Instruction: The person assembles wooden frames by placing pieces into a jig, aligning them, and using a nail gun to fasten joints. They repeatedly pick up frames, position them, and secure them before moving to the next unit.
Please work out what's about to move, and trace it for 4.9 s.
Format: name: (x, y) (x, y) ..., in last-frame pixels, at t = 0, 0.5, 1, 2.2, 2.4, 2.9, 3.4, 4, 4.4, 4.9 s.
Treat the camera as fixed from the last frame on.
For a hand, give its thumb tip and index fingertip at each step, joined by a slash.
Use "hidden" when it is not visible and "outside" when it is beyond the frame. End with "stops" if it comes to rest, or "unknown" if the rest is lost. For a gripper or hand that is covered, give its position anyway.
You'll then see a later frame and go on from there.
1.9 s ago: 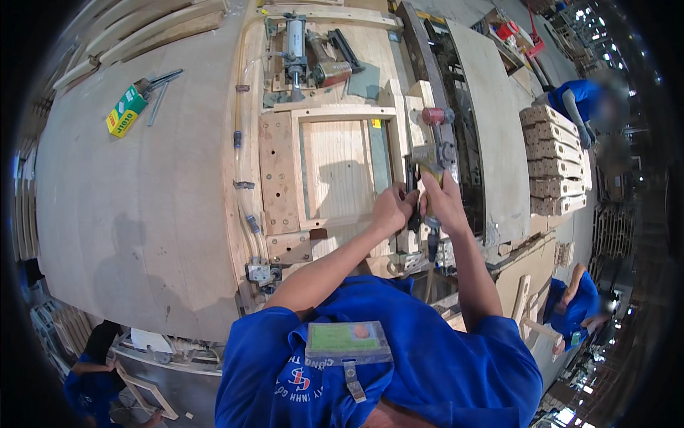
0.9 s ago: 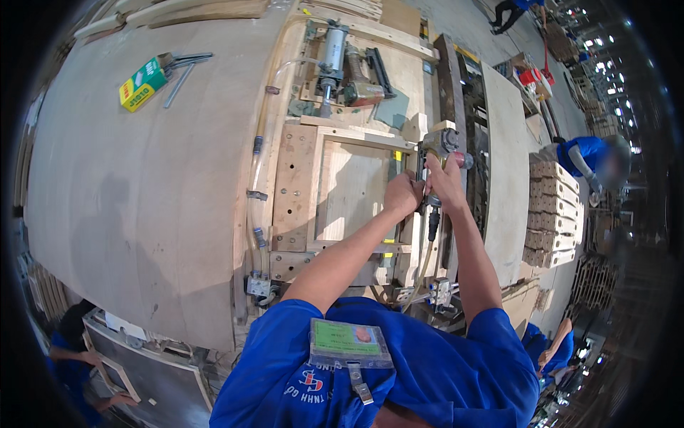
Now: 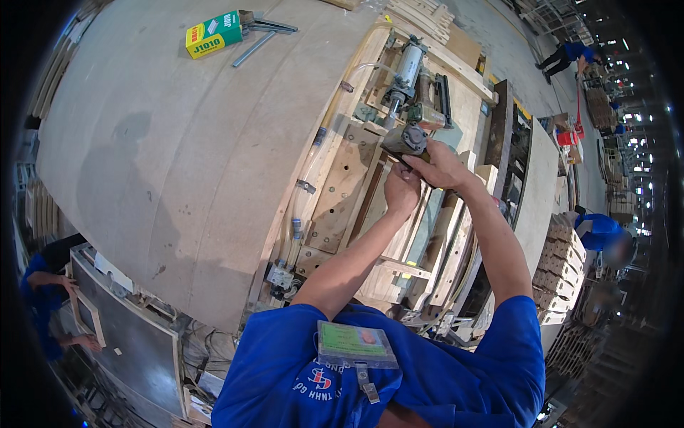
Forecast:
pneumatic nail gun with air hose: (411, 144) (408, 140) (402, 213) (449, 256) (500, 260) (516, 278) stops
wooden frame: (402, 214) (402, 214) (402, 214) (402, 214) (402, 214) (402, 214) (416, 213) (411, 219) (451, 246) (186, 268)
left hand: (414, 167)/(410, 170) (417, 161)/(410, 168) (405, 230)/(408, 232) (344, 276)/(344, 265) (301, 263)/(303, 260) (368, 274)/(366, 260) (380, 264)/(382, 249) (389, 266)/(390, 250) (430, 298)/(434, 274) (267, 271)/(246, 260)
right hand: (407, 158)/(408, 145) (407, 159)/(406, 141) (400, 234)/(395, 221) (441, 276)/(446, 267) (492, 272)/(500, 267) (511, 277)/(528, 269) (443, 326)/(437, 319) (463, 323)/(461, 316) (509, 312)/(505, 305) (469, 293)/(464, 284)

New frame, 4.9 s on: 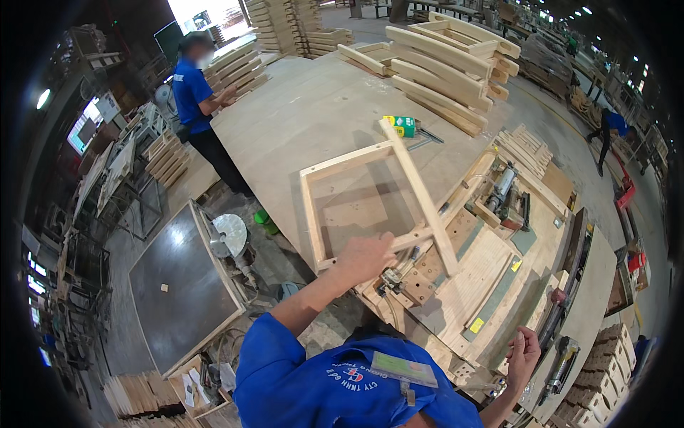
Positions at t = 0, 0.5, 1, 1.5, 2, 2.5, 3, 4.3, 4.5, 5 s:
wooden frame: (372, 205) (288, 137) (302, 122) stops
wooden frame: outside outside outside outside outside outside outside (512, 268) (514, 267) (526, 272)
left hand: (394, 257)/(384, 245) (303, 150)/(297, 143) (407, 218)/(406, 209) (464, 311)/(463, 307) (466, 374)/(467, 371) (454, 380)/(456, 374) (476, 395)/(483, 389) (454, 311)/(456, 303) (453, 310)/(455, 302) (455, 302)/(457, 299)
right hand: (521, 333)/(518, 331) (486, 340)/(488, 335) (454, 371)/(463, 364) outside outside outside outside (495, 308)/(510, 307) (459, 320)/(472, 310) (466, 328)/(481, 318)

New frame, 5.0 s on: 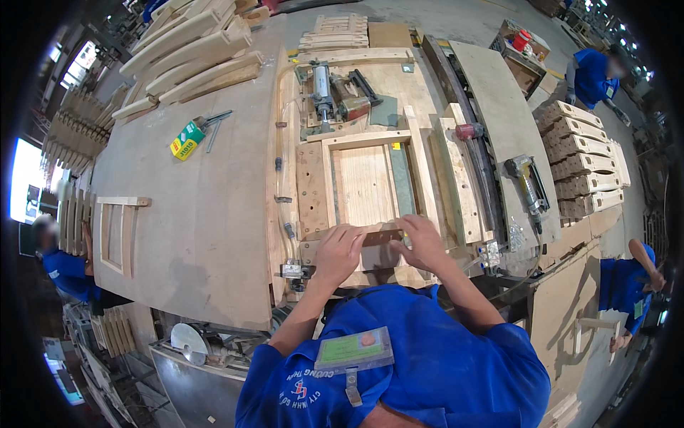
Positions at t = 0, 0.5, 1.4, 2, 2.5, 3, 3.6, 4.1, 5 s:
pneumatic nail gun with air hose: (528, 184) (528, 184) (528, 184) (528, 184) (528, 184) (528, 184) (528, 184) (528, 184) (515, 200)
red-headed mallet: (471, 140) (471, 140) (451, 139) (592, 155) (492, 78) (391, 63) (375, 110) (453, 138) (448, 134)
left hand: (361, 236)/(360, 232) (379, 206)/(375, 206) (380, 204)/(376, 207) (384, 204)/(378, 207) (387, 205)/(382, 207) (388, 205)/(381, 208) (388, 206)/(381, 207) (388, 206)/(382, 208) (401, 218)/(400, 217)
right hand: (398, 242)/(403, 220) (484, 223)/(490, 211) (455, 174)/(463, 161) (540, 214)/(526, 203) (477, 150)/(466, 164) (403, 110)/(401, 134) (400, 143)/(407, 157) (456, 175)/(464, 167) (510, 193)/(511, 202)

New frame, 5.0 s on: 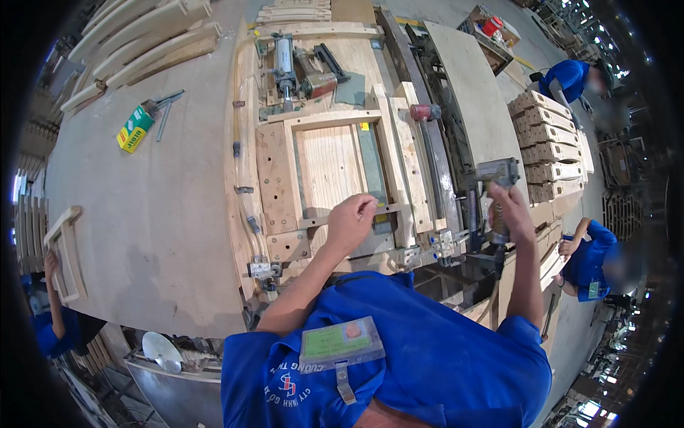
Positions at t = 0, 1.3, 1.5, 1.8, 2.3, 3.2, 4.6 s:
pneumatic nail gun with air hose: (494, 190) (425, 219) (423, 191) (414, 126) (402, 115) (308, 107) (319, 205)
left hand: (376, 204)/(374, 203) (418, 236)/(406, 246) (417, 213)/(406, 224) (404, 157)/(397, 160) (401, 148)/(394, 149) (334, 122)/(335, 124) (350, 204)/(358, 202)
right hand: (491, 184)/(489, 192) (417, 221)/(421, 215) (419, 190)/(422, 189) (405, 125)/(409, 124) (394, 113)/(399, 124) (309, 121)/(301, 106) (324, 220)/(313, 204)

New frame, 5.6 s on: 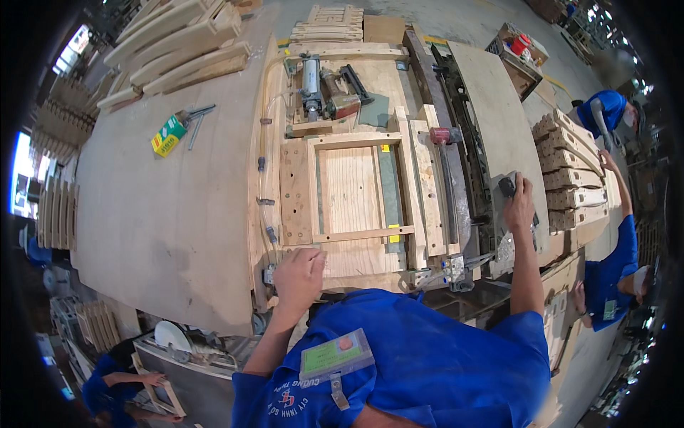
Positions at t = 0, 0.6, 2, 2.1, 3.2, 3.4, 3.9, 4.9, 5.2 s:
pneumatic nail gun with air hose: (510, 190) (520, 203) stops
wooden frame: (363, 187) (364, 189) (182, 262) (183, 257) (92, 248) (92, 248) hidden hidden hidden
left hand: (324, 257)/(320, 253) (374, 240)/(368, 231) (232, 267)/(217, 264) (227, 261)/(212, 258) (205, 220)/(194, 215) (193, 222)/(184, 216) (208, 223)/(195, 214) (299, 239)/(285, 228) (302, 234)/(289, 223)
right hand: (513, 197)/(519, 171) (451, 277)/(446, 273) (423, 240)/(419, 232) (425, 241)/(421, 233) (368, 320)/(367, 307) (338, 324)/(336, 310) (399, 332)/(404, 323) (414, 364)/(421, 361) (408, 358)/(417, 354)

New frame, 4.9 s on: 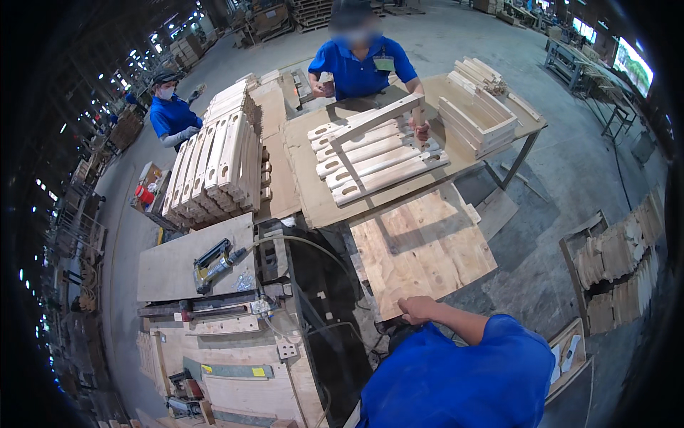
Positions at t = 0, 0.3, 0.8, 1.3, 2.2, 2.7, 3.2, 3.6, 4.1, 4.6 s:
wooden frame: (376, 144) (376, 144) (376, 144) (376, 144) (376, 144) (376, 144) (487, 172) (458, 197) (430, 232) (295, 347)
left hand: outside outside (264, 414)/(259, 414) (359, 363)/(353, 358) (395, 331)/(389, 329) (392, 335)/(384, 333) (391, 338)/(385, 338) (392, 301)/(393, 301) (345, 268)/(344, 271) (266, 319)/(252, 320)
right hand: (402, 319)/(403, 308) (395, 328)/(394, 315) (409, 350)/(405, 337) (419, 332)/(417, 321) (437, 298)/(435, 291) (431, 295)/(433, 290) (438, 220)/(424, 212) (421, 261)/(411, 266) (408, 234)/(410, 215) (358, 263)/(361, 255)

